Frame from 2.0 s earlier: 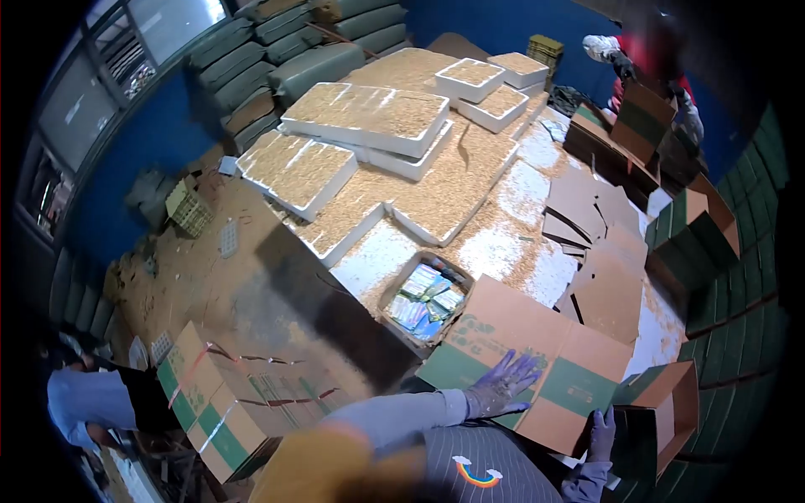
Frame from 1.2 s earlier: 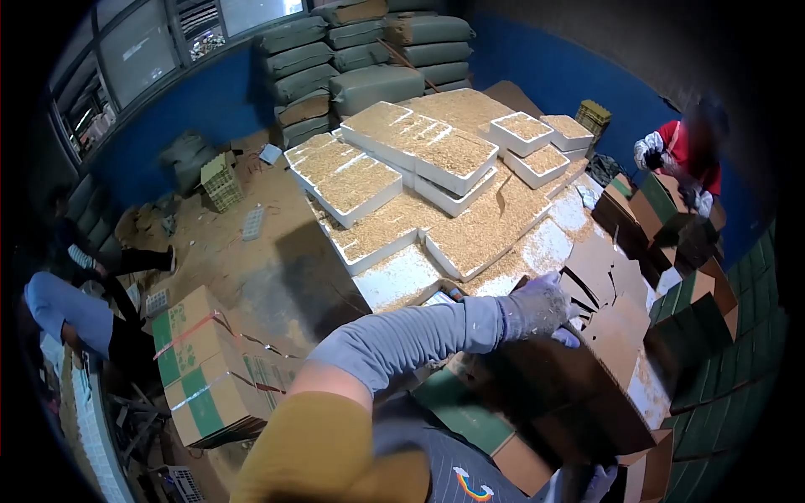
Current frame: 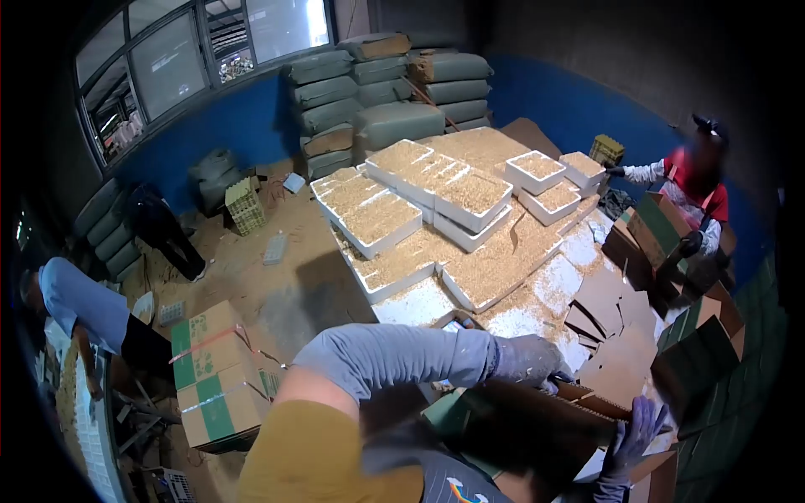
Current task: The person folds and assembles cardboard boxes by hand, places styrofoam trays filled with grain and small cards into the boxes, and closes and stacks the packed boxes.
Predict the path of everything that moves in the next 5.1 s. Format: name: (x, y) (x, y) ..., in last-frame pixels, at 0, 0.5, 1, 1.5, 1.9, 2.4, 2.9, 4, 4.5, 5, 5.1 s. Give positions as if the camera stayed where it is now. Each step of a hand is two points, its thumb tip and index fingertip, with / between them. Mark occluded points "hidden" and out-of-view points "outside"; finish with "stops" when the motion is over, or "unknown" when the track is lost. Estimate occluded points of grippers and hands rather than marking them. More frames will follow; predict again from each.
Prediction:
green and brown cardboard box: (541, 434) (544, 411) (533, 422) (527, 422) (534, 444) (525, 451) (532, 443) (540, 441) stops
white foam tray of grain: (485, 273) (485, 273) (485, 273) (485, 273) (485, 273) (484, 269) (534, 273) (540, 435) (527, 437) stops
brown cardboard sheet: (621, 365) (621, 365) (621, 365) (621, 365) (621, 365) (621, 365) (621, 365) (621, 365) (622, 344) (631, 348) (623, 338)
small printed card: hidden hidden hidden hidden hidden hidden hidden hidden hidden (503, 308) (550, 357)
left hand: (549, 396)/(566, 382) (535, 420)/(563, 417) (549, 359)/(575, 346) (461, 436)/(510, 408) (511, 319)/(509, 307) (479, 270)/(446, 275) (493, 254)/(504, 264) (520, 411)/(525, 380) (452, 348)/(445, 345) (491, 318)/(488, 311) (527, 352)/(528, 342)
right hand: (621, 426)/(641, 404) (562, 468)/(567, 459) (552, 465)/(554, 439) (577, 439)/(586, 420) (608, 422)/(598, 427) (610, 421)/(599, 423) (610, 423)/(600, 423) (609, 402)/(637, 390) (642, 388)/(645, 380) (648, 433)/(657, 416) (636, 431)/(646, 411)

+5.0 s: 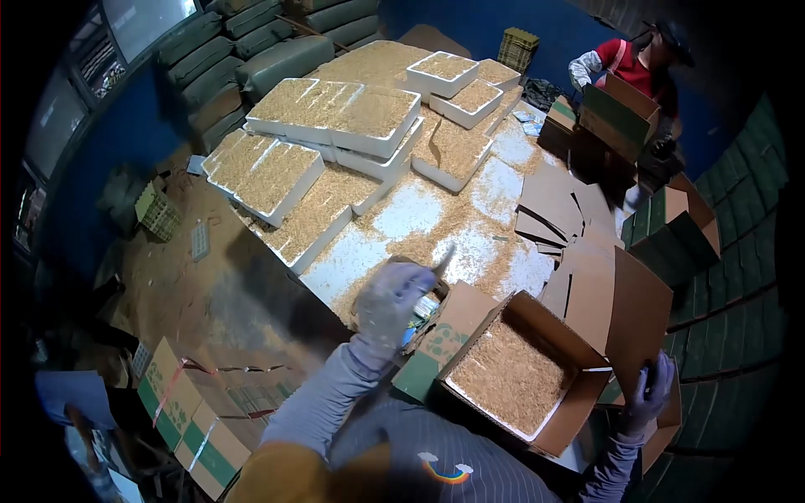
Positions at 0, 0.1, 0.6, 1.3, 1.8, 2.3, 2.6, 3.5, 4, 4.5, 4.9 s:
green and brown cardboard box: (525, 375) (525, 375) (525, 375) (529, 374) (522, 375) outside outside (639, 464) (650, 411) stops
green and brown cardboard box: (443, 340) (443, 340) (443, 340) (443, 340) (443, 340) (443, 340) (443, 340) (443, 340) (456, 340) (472, 313) (462, 311)
green and brown cardboard box: (663, 428) (663, 428) (663, 428) (663, 428) (663, 428) (665, 426) (664, 421) hidden hidden (616, 425) (616, 425)
brown cardboard sheet: (638, 321) (626, 311) (619, 312) (519, 381) (519, 381) outside outside hidden hidden hidden hidden
small printed card: (441, 263) (520, 317) (520, 382) hidden hidden hidden hidden hidden hidden hidden hidden
left hand: (429, 280)/(424, 271) (488, 316)/(487, 303) (515, 359)/(517, 353) (467, 349)/(475, 318) (485, 365)/(470, 329) (637, 397)/(624, 358) (642, 395)/(652, 367) (254, 288)/(227, 284) (406, 352)/(398, 319) (447, 332)/(455, 287) (434, 286)/(410, 281)
right hand: (649, 369)/(656, 351) (636, 372)/(646, 351) (628, 371)/(641, 355) (612, 397)/(623, 379) (547, 410)/(542, 397) outside outside (551, 408)/(546, 399) (521, 370)/(508, 362) (564, 379)/(563, 365) (554, 351)/(572, 322)

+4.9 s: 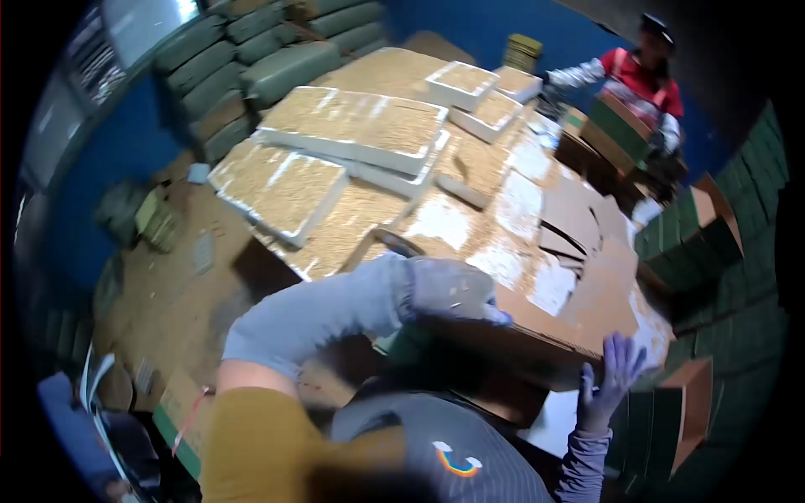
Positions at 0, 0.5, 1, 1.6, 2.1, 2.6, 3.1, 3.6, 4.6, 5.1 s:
green and brown cardboard box: (522, 340) (533, 348) (535, 342) (528, 343) (519, 346) (507, 336) (531, 338) (495, 358) (510, 354) (518, 353)
white foam tray of grain: (302, 199) (302, 199) (302, 199) (302, 199) (300, 195) (310, 209) (570, 295) (512, 353) (507, 355) (505, 356)
brown cardboard sheet: (601, 292) (601, 292) (601, 292) (601, 292) (601, 292) (601, 292) (601, 292) (601, 292) (623, 303) (636, 311)
left hand: (506, 322)/(474, 314) (517, 330)/(522, 306) (525, 279)/(554, 251) (468, 302)/(465, 297) (290, 218)/(274, 215) (278, 228)/(277, 234) (521, 301)/(491, 262) (481, 352)/(465, 305) unknown
right hand: (597, 368)/(612, 341) (549, 373)/(563, 371) (583, 395)/(590, 353) (597, 312)/(597, 298) (597, 324)/(587, 325) (573, 308)/(568, 309) (577, 315)/(569, 313) (584, 333)/(574, 333) unknown

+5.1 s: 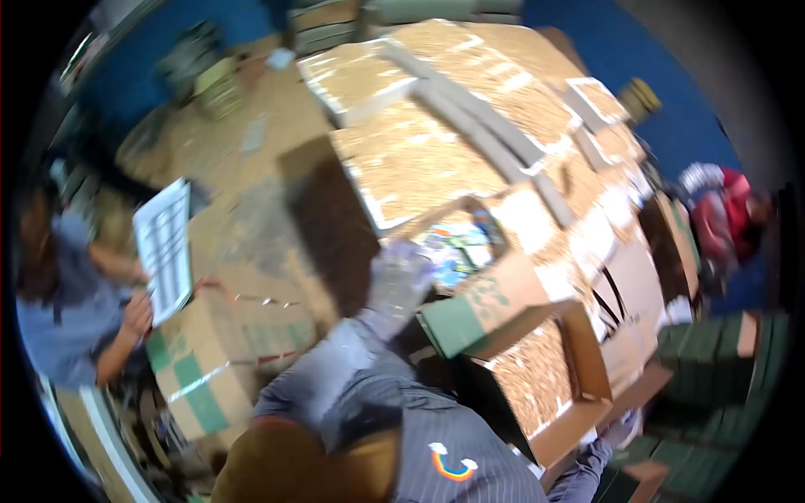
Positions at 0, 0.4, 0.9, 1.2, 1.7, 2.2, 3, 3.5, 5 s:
green and brown cardboard box: (635, 483) (635, 483) (635, 483) (635, 483) (635, 483) (635, 483) outside (603, 502) (603, 502)
green and brown cardboard box: (541, 384) (541, 384) (541, 384) (541, 384) (534, 376) (528, 372) hidden outside outside
green and brown cardboard box: (484, 306) (484, 306) (484, 306) (484, 306) (484, 306) (484, 306) (484, 306) (484, 306) (564, 373)
brown cardboard sheet: (639, 392) (626, 359) (648, 341) (660, 375) (541, 379) (532, 384) outside outside hidden
left hand: (427, 277)/(429, 265) (437, 249)/(424, 246) (434, 246)/(431, 242) (536, 371)/(548, 358) (513, 361)/(514, 353) (524, 355)/(510, 322) (621, 483)/(625, 468) (606, 452)/(619, 438) (579, 406)/(597, 400)
right hand: (629, 410)/(638, 405) (634, 414)/(648, 410) (631, 394)/(643, 383) (633, 422)/(650, 407) (528, 431)/(533, 416) (551, 401)/(547, 395) unknown

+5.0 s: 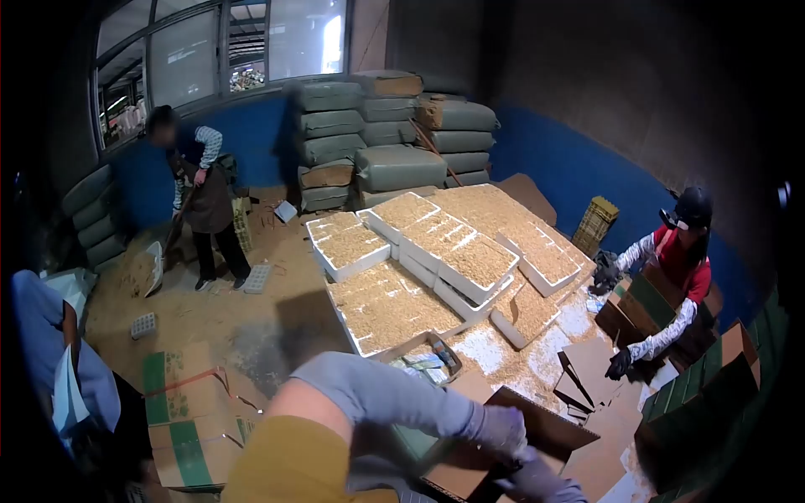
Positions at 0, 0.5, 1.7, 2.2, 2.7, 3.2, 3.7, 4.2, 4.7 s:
green and brown cardboard box: (516, 446) (528, 444) (504, 467) (507, 476) (471, 486) (494, 459) (500, 456) (500, 456) (510, 454)
white foam tray of grain: (351, 250) (351, 250) (351, 251) (413, 287) (560, 425) (506, 451) (496, 448) (496, 448) hidden
brown cardboard sheet: (610, 450) (610, 450) (610, 450) (610, 450) (610, 450) (610, 450) (600, 456) (616, 473) (512, 444)
left hand: (519, 455)/(538, 450) (504, 473)/(532, 420) (337, 253)/(320, 256) (373, 284)/(381, 285) (517, 406)/(530, 386) (490, 432)/(494, 404) (421, 363)/(416, 360) (464, 361)/(469, 355) (481, 439)/(482, 435)
right hand: (501, 481)/(503, 472) (550, 469)/(547, 461) (577, 446)/(573, 450) (572, 452)/(568, 450) (578, 440)/(572, 438) (578, 456)/(594, 464) (599, 473)/(603, 478) (615, 497)/(621, 493) (478, 481)/(479, 471)

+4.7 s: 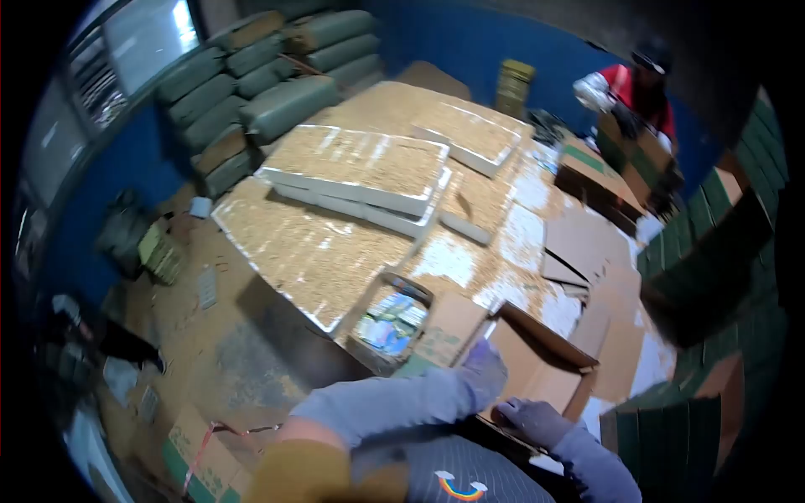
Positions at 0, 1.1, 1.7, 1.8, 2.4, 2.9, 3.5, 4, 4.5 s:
green and brown cardboard box: (667, 430) (667, 430) (709, 419) (671, 439) (688, 439) stops
green and brown cardboard box: (528, 375) (556, 456) hidden (725, 444) (728, 408) (734, 412) stops
green and brown cardboard box: (443, 337) (443, 337) (443, 337) (443, 337) (443, 337) (443, 337) (499, 370) (522, 381) (524, 378)
brown cardboard sheet: (528, 375) (550, 459) hidden (728, 436) hidden hidden hidden hidden hidden
left hand: (492, 376)/(490, 370) (550, 392)/(554, 374) (702, 402)/(705, 389) (705, 384)/(700, 389) (709, 384)/(704, 390) (500, 400)/(507, 371) (480, 327)/(484, 297) (494, 363)/(504, 333) unknown
right hand: (510, 423)/(505, 411) (560, 498)/(566, 485) unknown

